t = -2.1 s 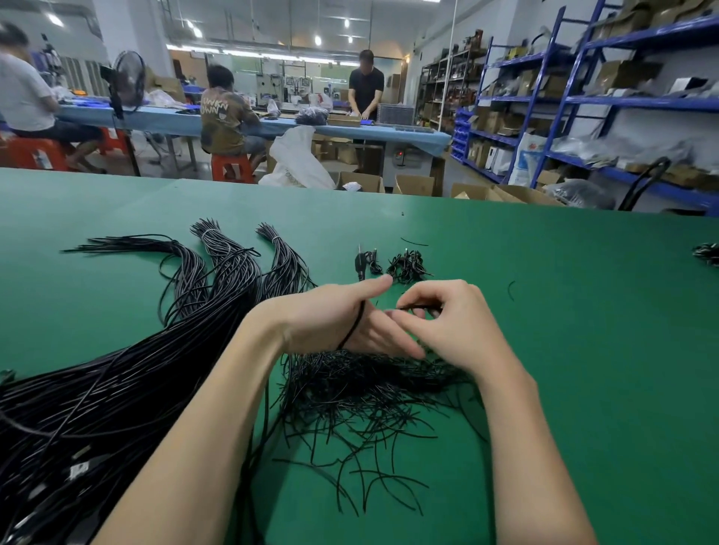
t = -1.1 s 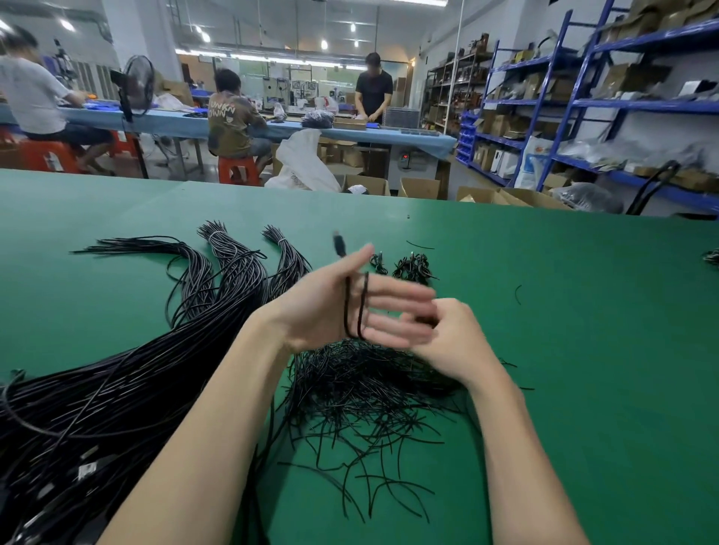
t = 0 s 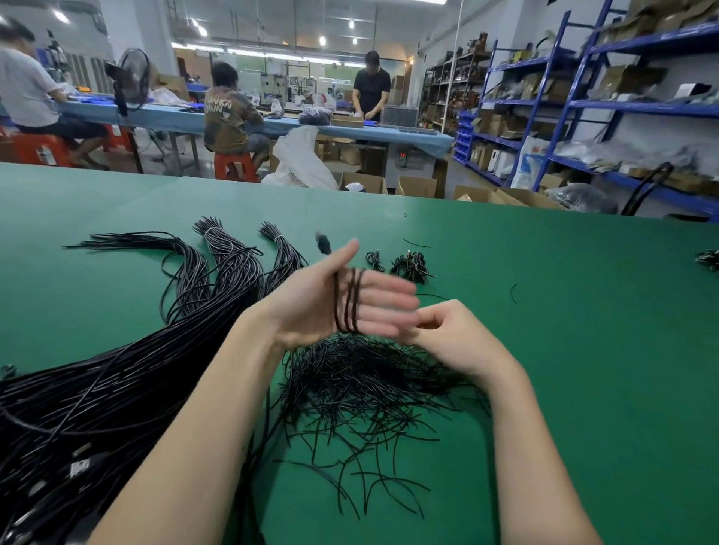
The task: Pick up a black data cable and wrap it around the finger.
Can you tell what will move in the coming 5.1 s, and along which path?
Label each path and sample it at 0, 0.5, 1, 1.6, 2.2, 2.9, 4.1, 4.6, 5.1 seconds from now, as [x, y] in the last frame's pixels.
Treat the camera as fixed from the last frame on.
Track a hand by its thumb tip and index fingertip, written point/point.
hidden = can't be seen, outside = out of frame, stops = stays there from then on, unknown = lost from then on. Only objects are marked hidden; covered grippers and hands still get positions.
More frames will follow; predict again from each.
black USB data cable: [348, 301] [369, 315] [361, 278] [372, 312] [386, 330] [391, 298] [392, 291] [381, 283] [405, 303]
left hand: [366, 243]/[420, 296] [389, 269]/[416, 303] [354, 231]/[406, 251] [412, 296]/[419, 316] [422, 296]/[410, 319] [389, 259]/[384, 284] [397, 259]/[409, 275] [394, 248]/[402, 284] [408, 258]/[434, 313]
right hand: [378, 329]/[394, 343] [410, 285]/[396, 283] [382, 315]/[378, 326] [421, 322]/[378, 274] [396, 259]/[403, 292] [405, 277]/[406, 279] [388, 294]/[383, 293] [420, 282]/[418, 297] [408, 278]/[406, 280]

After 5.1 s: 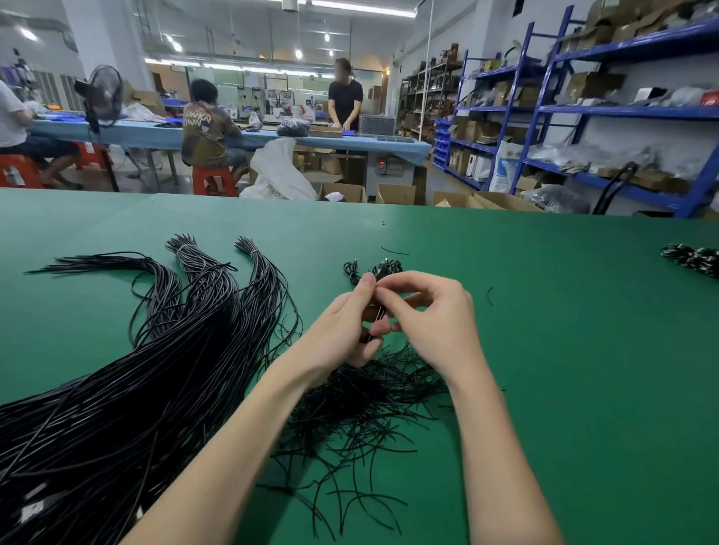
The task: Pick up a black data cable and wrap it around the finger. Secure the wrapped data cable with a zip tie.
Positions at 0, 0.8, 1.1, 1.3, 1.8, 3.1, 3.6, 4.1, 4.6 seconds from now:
black USB data cable: [375, 315] [384, 312] [381, 310] [382, 312] [380, 314] [381, 327] [349, 304] [344, 302] [358, 307]
thin black twist tie: hidden hidden hidden hidden hidden hidden hidden [384, 348] [411, 315]
left hand: [376, 269]/[403, 323] [391, 290]/[387, 325] [378, 278]/[396, 314] [376, 278]/[388, 316] [382, 283]/[386, 330] [389, 340]/[397, 347] [354, 308]/[364, 313] [349, 306]/[361, 309] [364, 310]/[374, 320]
right hand: [377, 289]/[375, 291] [384, 288]/[367, 295] [381, 300]/[375, 297] [384, 289]/[373, 294] [387, 293]/[380, 305] [388, 302]/[386, 307] [360, 385]/[365, 374] [385, 342]/[385, 339] [417, 318]/[416, 317]

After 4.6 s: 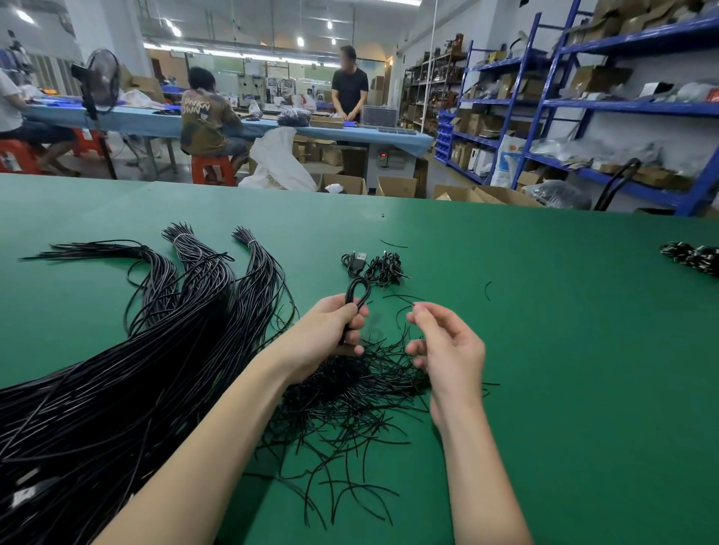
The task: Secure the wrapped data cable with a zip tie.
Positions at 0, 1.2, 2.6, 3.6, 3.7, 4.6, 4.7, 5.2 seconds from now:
black USB data cable: [354, 299] [386, 309] hidden [344, 330] [344, 330] [372, 305] stops
thin black twist tie: [407, 308] [378, 322] [361, 309] [366, 316] [365, 316] [373, 301] [370, 302] [377, 313]
left hand: [360, 303]/[369, 313] [378, 302]/[372, 314] [363, 318]/[352, 310] [360, 330]/[369, 321] [358, 327]/[369, 320] [377, 308]/[384, 317] [372, 311]/[378, 315] [374, 313]/[369, 303]
right hand: [413, 311]/[412, 310] [382, 328]/[378, 326] [365, 301]/[363, 309] [369, 327]/[369, 320] [366, 326]/[367, 320] [378, 302]/[375, 301] [374, 304]/[371, 303] [374, 316]/[369, 312]

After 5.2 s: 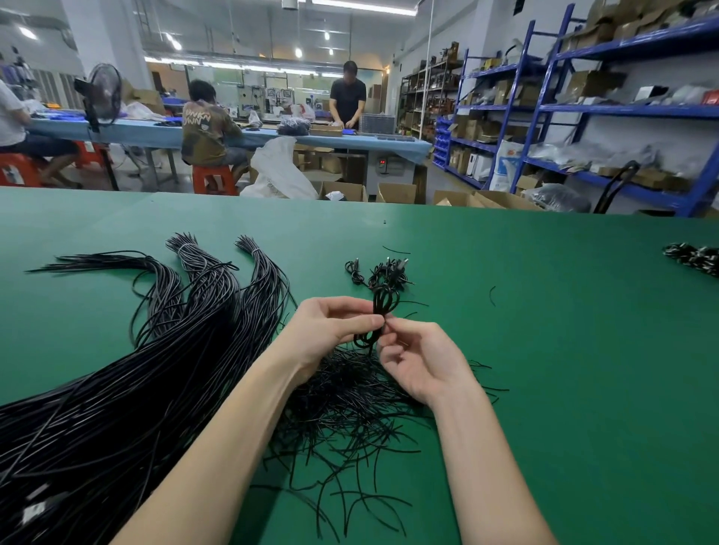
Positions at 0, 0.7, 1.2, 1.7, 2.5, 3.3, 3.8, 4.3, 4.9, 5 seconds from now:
black USB data cable: [377, 314] [371, 304] [376, 309] [370, 310] [372, 307] [372, 313] [357, 306] stops
thin black twist tie: [384, 320] [376, 304] [382, 318] [374, 310] [378, 312] [373, 318] [362, 311] [367, 316] [364, 312] [365, 308]
left hand: [381, 321]/[376, 310] [375, 312]/[378, 311] [381, 315]/[375, 308] [374, 316]/[379, 317] [377, 311]/[376, 310] [376, 319]/[380, 319] [363, 311]/[363, 310] stops
right hand: [381, 323]/[376, 319] [379, 310]/[379, 298] [379, 320]/[376, 324] [376, 323]/[375, 309] [377, 312]/[375, 317] [374, 315]/[380, 315] [363, 315]/[372, 302] [372, 316]/[370, 326] [360, 312]/[370, 314] [363, 303]/[370, 312]

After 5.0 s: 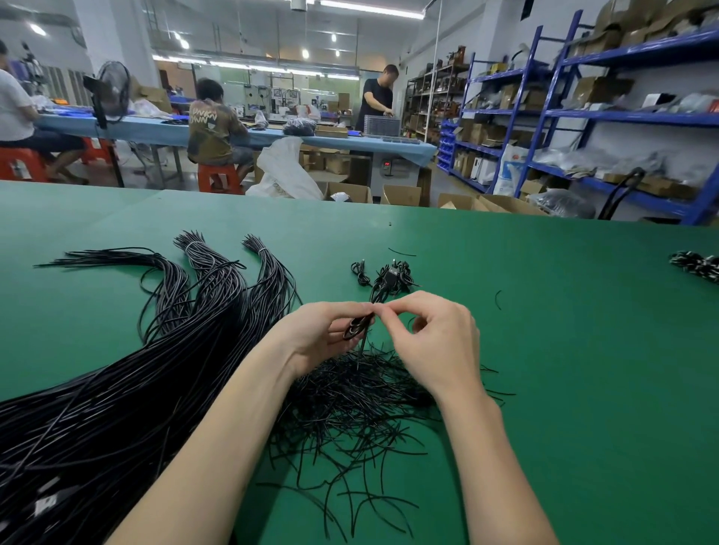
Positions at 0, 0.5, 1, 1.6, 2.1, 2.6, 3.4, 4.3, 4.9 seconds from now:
black USB data cable: [371, 309] [377, 311] [387, 325] [386, 313] [385, 306] [376, 298] [402, 309] [372, 302] [374, 273]
thin black twist tie: [374, 309] [380, 316] [390, 326] [389, 315] [390, 312] [379, 298] [399, 321] hidden hidden
left hand: [372, 313]/[377, 313] [378, 317]/[381, 318] [387, 331]/[389, 331] [389, 320]/[393, 316] [388, 311]/[385, 307] [380, 301]/[377, 303] [403, 316]/[404, 301] [376, 308]/[370, 304] [356, 311]/[356, 307]
right hand: [373, 304]/[379, 314] [382, 313]/[374, 327] [399, 339]/[392, 323] [393, 311]/[395, 318] [388, 315]/[390, 317] [382, 305]/[382, 293] [401, 333]/[394, 332] [362, 323]/[373, 308] [368, 283]/[380, 274]

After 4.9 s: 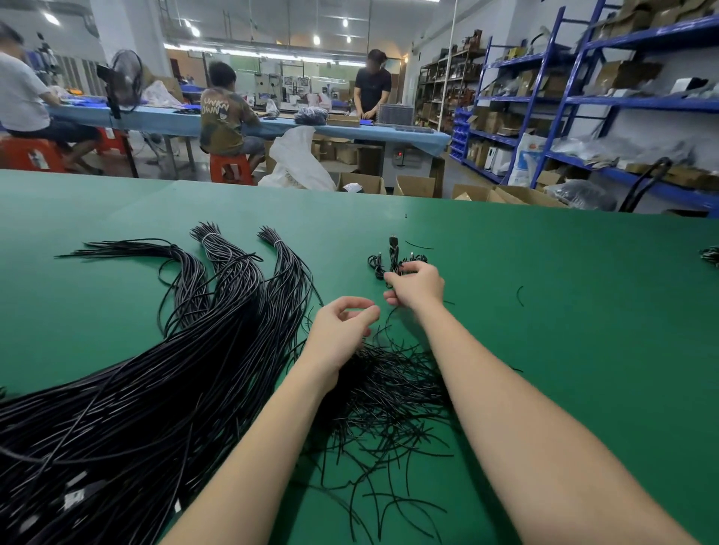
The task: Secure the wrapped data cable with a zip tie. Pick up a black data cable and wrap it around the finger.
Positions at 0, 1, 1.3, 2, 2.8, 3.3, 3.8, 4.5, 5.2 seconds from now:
black USB data cable: hidden hidden hidden [323, 316] [364, 286] [403, 292] [390, 302] [392, 297] [359, 317]
left hand: [377, 307]/[377, 303] [397, 335]/[397, 331] [366, 322]/[352, 318] [315, 331]/[311, 326] [371, 298]/[371, 299] [388, 307]/[378, 315] [386, 293]/[388, 316] [373, 289]/[369, 307] [348, 252]/[398, 266]
right hand: [387, 277]/[399, 268] [403, 317]/[412, 305] [398, 323]/[403, 315] [391, 327]/[388, 327] [342, 331]/[335, 325] [424, 290]/[418, 292] [396, 298]/[395, 302] [414, 293]/[409, 309] [363, 330]/[353, 341]

